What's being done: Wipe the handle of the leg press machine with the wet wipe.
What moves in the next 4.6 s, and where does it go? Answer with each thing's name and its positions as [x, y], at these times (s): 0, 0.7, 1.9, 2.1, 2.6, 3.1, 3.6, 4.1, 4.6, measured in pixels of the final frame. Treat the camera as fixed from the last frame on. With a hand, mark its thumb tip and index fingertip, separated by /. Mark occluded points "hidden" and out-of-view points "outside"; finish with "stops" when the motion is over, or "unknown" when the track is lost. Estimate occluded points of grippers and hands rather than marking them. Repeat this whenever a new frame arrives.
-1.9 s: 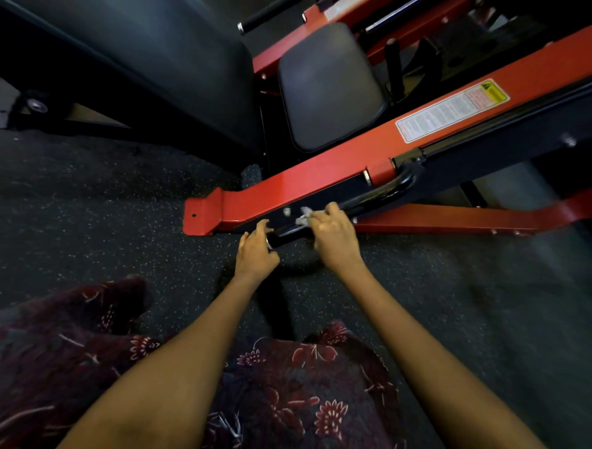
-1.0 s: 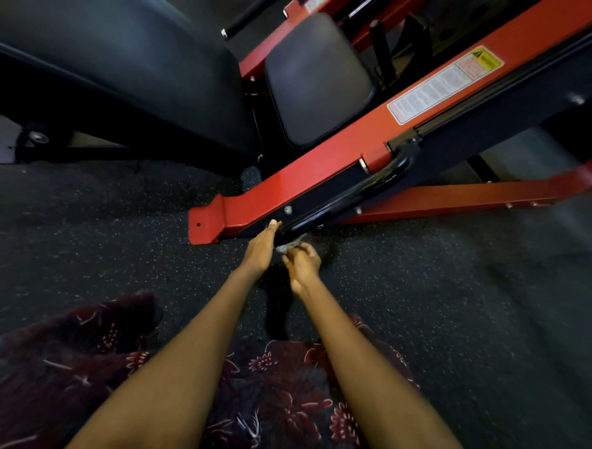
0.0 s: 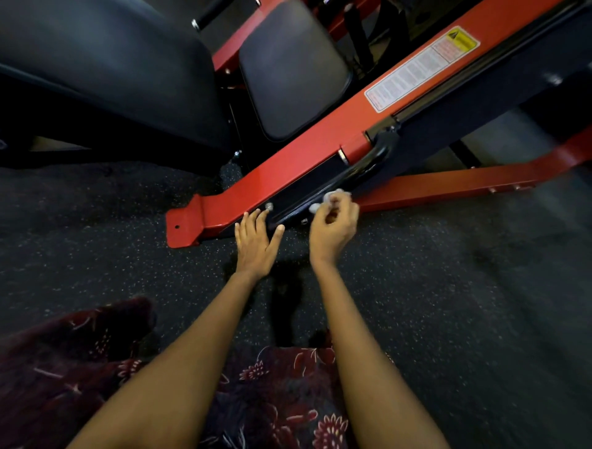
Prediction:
crumpled white wet wipe: [327, 201] [341, 173] [310, 188] [366, 147] [366, 149] [313, 185] [380, 127] [400, 133] [397, 135]
left hand: [276, 225]/[263, 210] [281, 225]/[269, 214] [311, 239]/[276, 202] stops
right hand: [329, 203]/[324, 201] [336, 190]/[335, 180] [331, 206]/[318, 186] [383, 154]/[373, 141] [380, 150]/[374, 143] [321, 195]/[315, 184] [396, 128]/[385, 123] [405, 148]/[401, 134] [402, 147]/[404, 137]

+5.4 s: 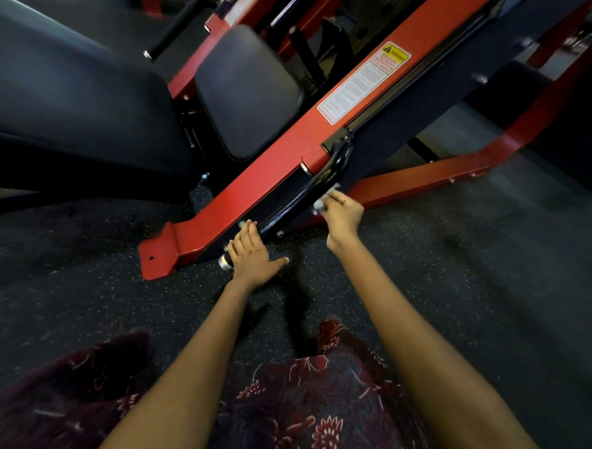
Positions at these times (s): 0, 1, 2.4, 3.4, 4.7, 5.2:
crumpled white wet wipe: [323, 200] [334, 191] [280, 235] [344, 170] [252, 230] [297, 187]
left hand: [288, 255]/[247, 219] [287, 257]/[248, 220] [255, 279]/[223, 239] [256, 280]/[225, 239] [261, 280]/[222, 242] [290, 249]/[255, 211]
right hand: [322, 202]/[323, 191] [330, 194]/[330, 180] [277, 239]/[279, 223] [342, 177]/[351, 168] [279, 235]/[261, 227] [319, 203]/[305, 190]

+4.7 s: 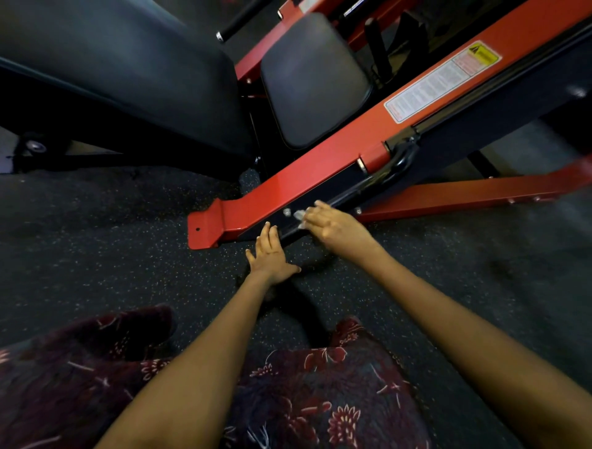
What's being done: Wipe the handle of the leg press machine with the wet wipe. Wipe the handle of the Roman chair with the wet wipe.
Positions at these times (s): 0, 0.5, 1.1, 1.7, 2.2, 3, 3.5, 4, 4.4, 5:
crumpled white wet wipe: [302, 218] [354, 182] [405, 150] [413, 151] [405, 149] [370, 116] hidden hidden hidden hidden
left hand: [300, 268]/[268, 225] [335, 243]/[307, 199] [345, 251]/[312, 199] [330, 259]/[317, 199] [328, 261]/[315, 199] [290, 253]/[268, 187] unknown
right hand: [327, 227]/[310, 216] [374, 202]/[362, 186] [414, 167]/[408, 152] [417, 158]/[414, 154] [412, 158]/[405, 154] [375, 116]/[376, 141] unknown

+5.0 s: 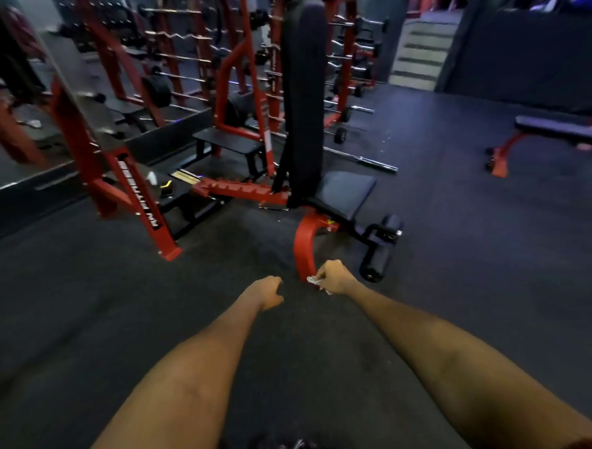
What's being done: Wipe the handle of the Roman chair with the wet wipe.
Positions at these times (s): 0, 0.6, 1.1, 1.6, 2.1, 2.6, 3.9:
crumpled white wet wipe: [314, 280] [397, 270] [394, 227] [403, 220] [401, 225] [398, 227] [393, 227]
left hand: [286, 297]/[284, 280] [363, 273]/[362, 262] [370, 231]/[369, 226] [373, 213]/[373, 206] [366, 207]/[362, 198] stops
right hand: [321, 282]/[326, 289] [406, 270]/[402, 275] [403, 229]/[398, 232] [408, 222]/[404, 224] [404, 224]/[403, 225] [402, 228]/[402, 230] [398, 230]/[398, 230]

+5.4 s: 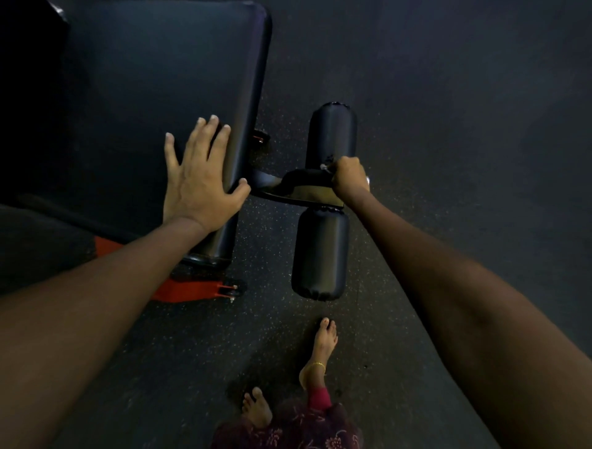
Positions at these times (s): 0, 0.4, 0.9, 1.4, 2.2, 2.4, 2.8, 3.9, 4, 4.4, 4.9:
crumpled white wet wipe: [327, 168] [334, 169] [348, 177] [339, 177] [328, 184] [334, 186] [299, 188] [335, 185] [323, 183] [284, 174] [347, 175]
left hand: [243, 176]/[221, 122] [246, 177]/[222, 123] [239, 171]/[216, 122] [288, 208]/[271, 172] [298, 207]/[272, 174] [298, 208]/[271, 176] [302, 205]/[274, 173] [301, 205]/[269, 175] stops
right hand: [337, 174]/[334, 171] [351, 177]/[349, 175] [368, 181]/[359, 178] [352, 177]/[344, 174] [344, 187]/[329, 183] [356, 192]/[344, 189] [319, 201]/[313, 194] [353, 185]/[338, 183] [338, 179]/[324, 179] [292, 167]/[284, 167] [361, 172]/[351, 170]

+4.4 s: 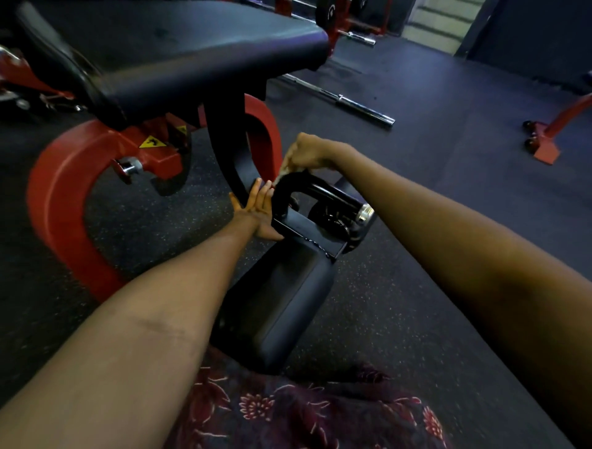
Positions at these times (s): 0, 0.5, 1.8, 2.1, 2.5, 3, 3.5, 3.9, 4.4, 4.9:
crumpled white wet wipe: [280, 175] [350, 193] [335, 216] [396, 215] [348, 199] [354, 199] [342, 187] [288, 174] [298, 169] [354, 203]
left hand: [286, 237]/[267, 190] [288, 237]/[266, 189] [279, 233]/[271, 190] [288, 207]/[273, 158] [324, 239]/[292, 190] [330, 293]/[319, 238] [332, 291]/[321, 238] [333, 287]/[321, 235] stops
right hand: [292, 168]/[285, 169] [369, 196]/[357, 190] [335, 216]/[335, 200] [394, 225]/[390, 207] [376, 206]/[357, 195] [378, 199]/[360, 192] [355, 185]/[350, 183] [301, 179]/[295, 188] [310, 180]/[302, 184] [367, 202]/[358, 197]

